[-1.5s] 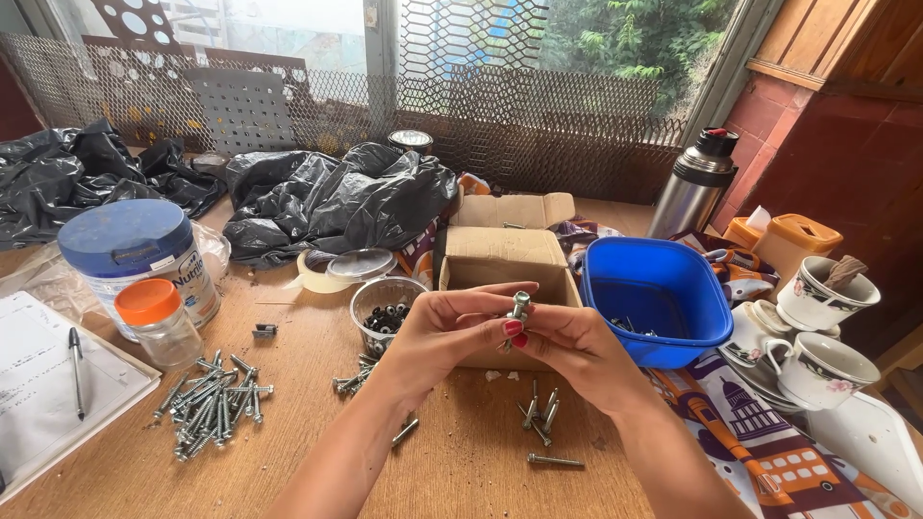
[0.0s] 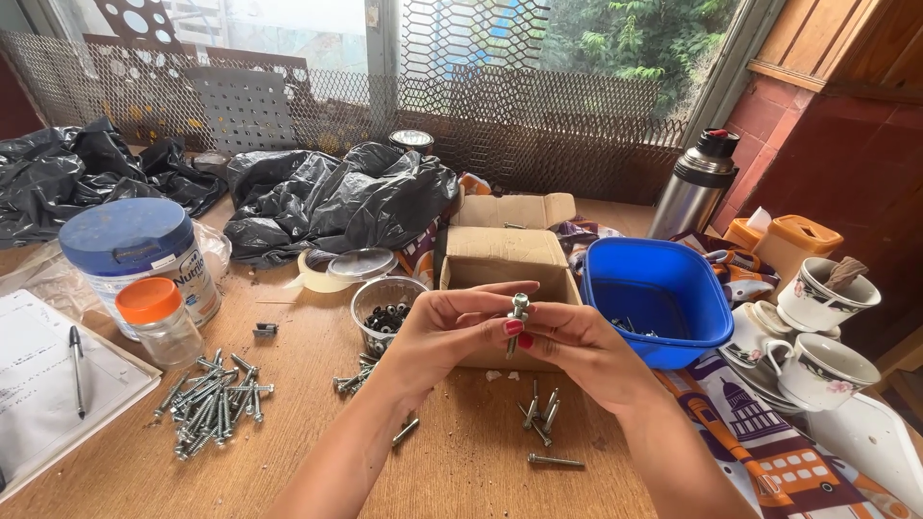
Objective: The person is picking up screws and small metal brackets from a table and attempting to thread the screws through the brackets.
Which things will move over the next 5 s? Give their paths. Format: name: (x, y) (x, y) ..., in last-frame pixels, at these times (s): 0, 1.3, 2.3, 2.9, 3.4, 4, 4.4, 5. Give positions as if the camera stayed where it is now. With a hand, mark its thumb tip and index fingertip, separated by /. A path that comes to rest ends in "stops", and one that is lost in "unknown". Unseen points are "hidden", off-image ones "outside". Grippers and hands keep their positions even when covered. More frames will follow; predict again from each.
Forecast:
right hand: (521, 337)/(496, 321) (504, 361)/(513, 343) (504, 364)/(511, 342) (507, 351)/(497, 343) (494, 369)/(501, 340) (501, 358)/(502, 345) (501, 365)/(512, 345) (503, 362)/(514, 345)

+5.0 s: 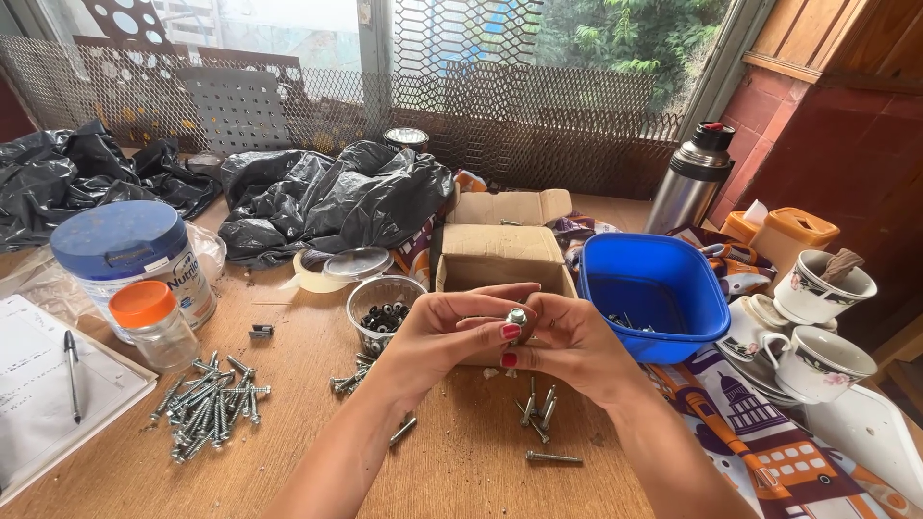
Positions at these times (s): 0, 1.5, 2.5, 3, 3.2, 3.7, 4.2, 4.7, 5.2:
silver hex-head screw with fitting: (515, 323) (606, 270) (630, 314) hidden hidden hidden hidden hidden hidden
long silver hex-head screw: (528, 408) (528, 408) (519, 398) (519, 309) (536, 281) (570, 291) (580, 289) (543, 290) (545, 292)
left hand: (515, 332)/(527, 310) (526, 346)/(535, 317) (500, 379)/(526, 389) (497, 307)/(497, 291) (455, 297)/(460, 278) (403, 326)/(408, 323) (405, 311)/(403, 300) (471, 282)/(472, 270) (498, 306)/(498, 271)
right hand: (499, 360)/(510, 343) (611, 285)/(604, 271) (642, 288)/(631, 289) (536, 325)/(522, 308) (567, 289)/(563, 269) (609, 304)/(606, 281) (613, 303)/(608, 282) (575, 303)/(579, 297) (574, 307)/(581, 298)

